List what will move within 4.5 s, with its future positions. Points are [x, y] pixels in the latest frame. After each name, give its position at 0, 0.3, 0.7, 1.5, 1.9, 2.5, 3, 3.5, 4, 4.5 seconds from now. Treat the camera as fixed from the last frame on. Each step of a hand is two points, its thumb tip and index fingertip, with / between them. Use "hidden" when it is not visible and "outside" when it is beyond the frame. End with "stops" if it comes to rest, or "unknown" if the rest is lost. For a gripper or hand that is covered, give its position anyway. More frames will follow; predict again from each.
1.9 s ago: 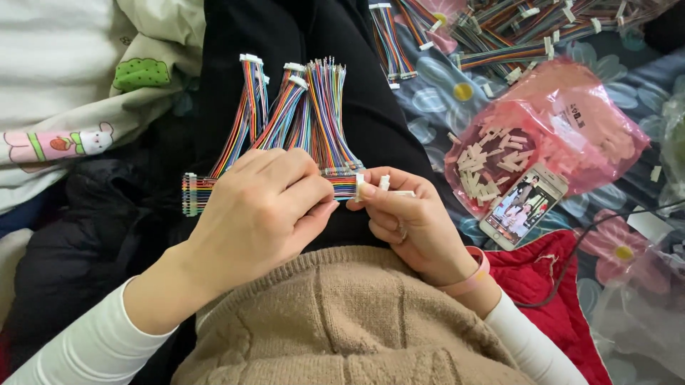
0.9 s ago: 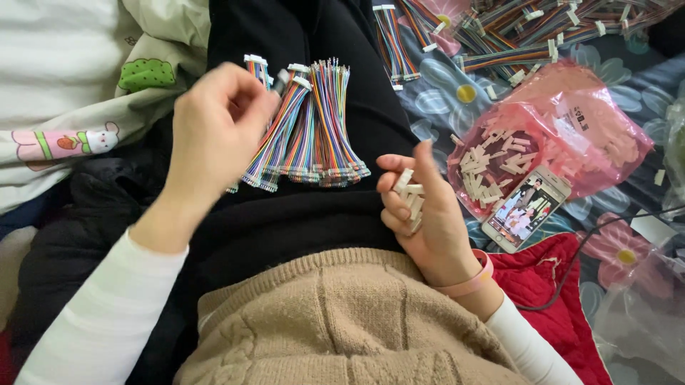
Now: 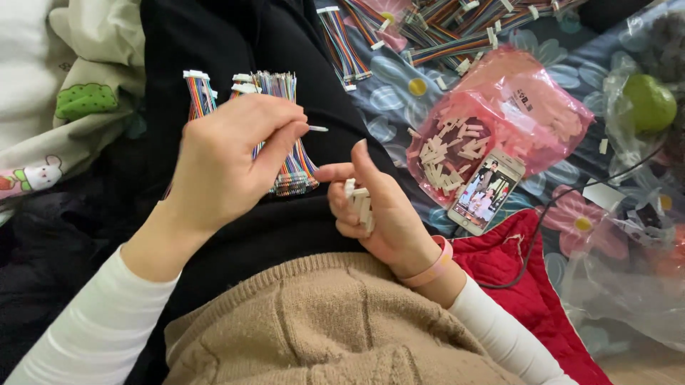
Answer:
rainbow ribbon cable: hidden [311, 101] [270, 102] [255, 117] [229, 147] [229, 257] [157, 283] [168, 283] [196, 249] [231, 253]
left hand: [303, 124]/[303, 120] [308, 178]/[305, 176] [320, 181]/[338, 166] [286, 134]/[317, 152] [171, 70]/[203, 73] [288, 202]/[287, 228] [198, 228]/[218, 237] [219, 226]/[239, 234] [249, 212]/[268, 219] [266, 211]/[280, 218]
right hand: [361, 145]/[315, 178] [332, 179]/[324, 192] [314, 192]/[331, 227] [309, 201]/[289, 210] [290, 226]/[270, 234] [282, 178]/[269, 187] [217, 195]/[207, 203] [217, 199]/[213, 206] [255, 179]/[245, 192] [260, 188]/[252, 198]

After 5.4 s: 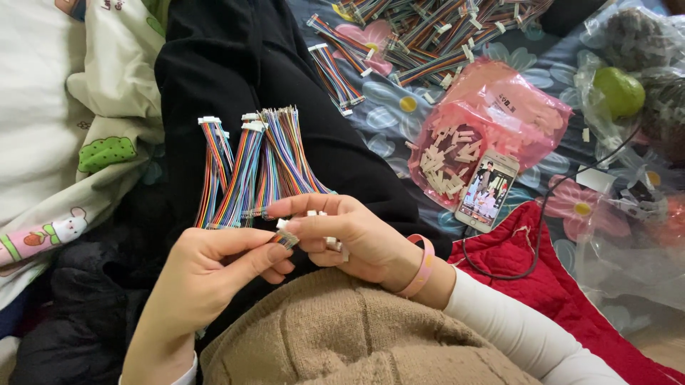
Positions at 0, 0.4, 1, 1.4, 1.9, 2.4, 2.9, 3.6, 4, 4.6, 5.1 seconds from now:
rainbow ribbon cable: [257, 257] [260, 260] [269, 264] [258, 277] [230, 300] [236, 291] [243, 286] [239, 288] [236, 288] [233, 289] [236, 275]
handful of white plastic connectors: [330, 237] [335, 246] [326, 233] [319, 232] [323, 246] [327, 233] [347, 229] [343, 232] [338, 229] [337, 236] [341, 228]
left hand: [282, 253]/[292, 249] [284, 261]/[293, 261] [292, 271]/[303, 273] [287, 273]/[295, 281] [276, 269]/[283, 288] [284, 264]/[296, 265] [295, 263]/[292, 284] [295, 260]/[293, 275] [293, 260]/[287, 277] [289, 260]/[287, 273] [287, 246]/[282, 273]
right hand: [289, 227]/[272, 215] [290, 232]/[264, 223] [298, 243]/[268, 228] [292, 254]/[293, 247] [288, 269]/[261, 246] [289, 250]/[281, 250] [312, 236]/[302, 234] [308, 240]/[301, 236] [305, 240]/[297, 236] [295, 249]/[294, 245] [302, 235]/[301, 232]

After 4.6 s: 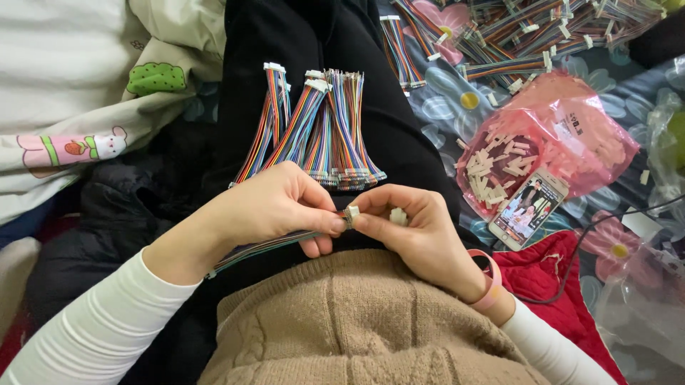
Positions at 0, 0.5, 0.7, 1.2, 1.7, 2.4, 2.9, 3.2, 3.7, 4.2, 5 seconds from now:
rainbow ribbon cable: [278, 243] [284, 230] [279, 222] [283, 207] [284, 206] [281, 136] stops
rainbow ribbon cable: hidden hidden hidden hidden hidden [353, 133] [369, 105] [372, 92] [392, 92] [355, 110] [284, 143]
handful of white plastic connectors: [398, 216] [406, 209] [400, 211] [410, 203] [410, 198] [415, 190] [418, 183] [417, 189] [416, 199] [415, 208] [375, 243]
left hand: [345, 229]/[338, 241] [349, 214]/[335, 240] [347, 212]/[333, 236] [352, 203]/[326, 216] [360, 197]/[333, 213] [280, 140]/[270, 96] [370, 181]/[388, 171] [365, 168]/[385, 155] [392, 179]/[408, 164] [387, 180]/[399, 168] [263, 56]/[288, 50]
right hand: [353, 218]/[350, 214] [364, 206]/[361, 203] [356, 210]/[355, 206] [370, 195]/[364, 193] [370, 187]/[364, 185] [347, 179]/[368, 170] [381, 170]/[374, 177] [381, 172]/[385, 208] [395, 176]/[382, 173] [372, 203]/[367, 210] [323, 255]/[300, 236]

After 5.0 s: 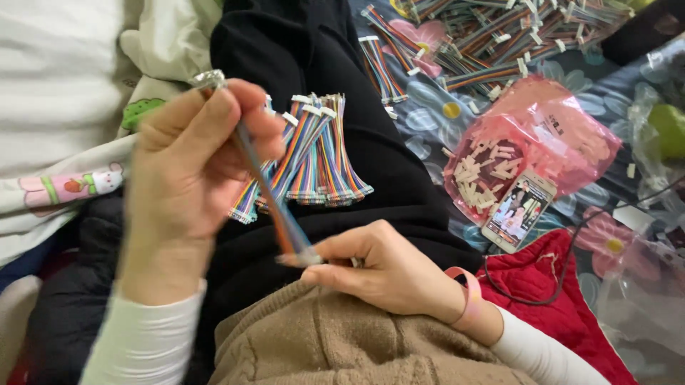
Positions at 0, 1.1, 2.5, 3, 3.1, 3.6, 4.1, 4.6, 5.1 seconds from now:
rainbow ribbon cable: [259, 176] [292, 266] [293, 267] [294, 270] [297, 270] [293, 270] [291, 271] [290, 260] [269, 250]
handful of white plastic connectors: [356, 262] hidden hidden hidden hidden hidden hidden hidden [372, 217]
left hand: [230, 104]/[256, 94] [342, 226]/[348, 243] [345, 233]/[358, 242] [347, 236]/[357, 243] [347, 236]/[356, 240] [344, 232]/[361, 239] [345, 231]/[364, 232] [345, 226]/[350, 240] [317, 226]/[324, 233]
right hand: [305, 278]/[285, 261] [359, 201]/[343, 200] [360, 201]/[333, 209] [361, 204]/[334, 212] [361, 204]/[336, 211] [355, 210]/[332, 213] [353, 205]/[367, 245] [354, 205]/[332, 208] [361, 206]/[342, 180]

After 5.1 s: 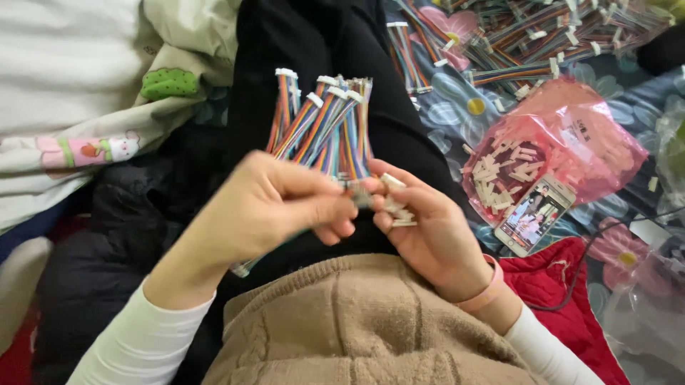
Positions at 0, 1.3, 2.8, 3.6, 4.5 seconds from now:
rainbow ribbon cable: [300, 230] [285, 245] [281, 250] stops
left hand: [351, 209]/[356, 217] [357, 235]/[346, 252] [356, 237]/[345, 253] [356, 241]/[339, 259] [349, 233]/[338, 249]
right hand: [389, 194]/[369, 166] [380, 221]/[368, 212] [378, 223]/[367, 215] [375, 224]/[366, 218] [362, 222]/[359, 216]

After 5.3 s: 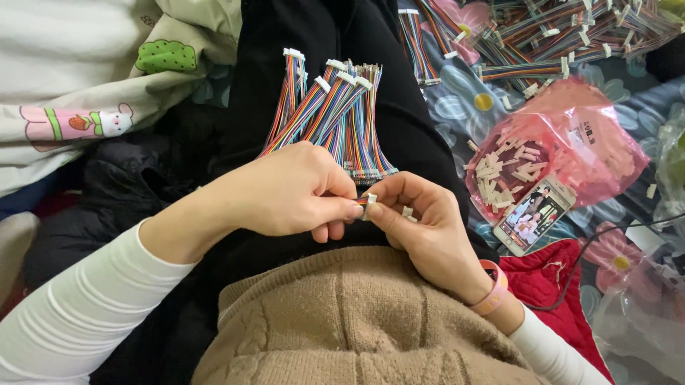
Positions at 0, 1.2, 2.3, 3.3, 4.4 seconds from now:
rainbow ribbon cable: [284, 214] [294, 134] [300, 123] stops
rainbow ribbon cable: hidden hidden [402, 121] [392, 119] [331, 215]
left hand: [358, 214]/[338, 235] [315, 79]/[297, 105] [396, 185]/[424, 140] [416, 188]/[431, 177] [413, 184]/[390, 215]
right hand: [367, 206]/[368, 205] [418, 152]/[414, 162] [406, 210]/[393, 226] [393, 205]/[429, 233] [407, 157]/[387, 158]

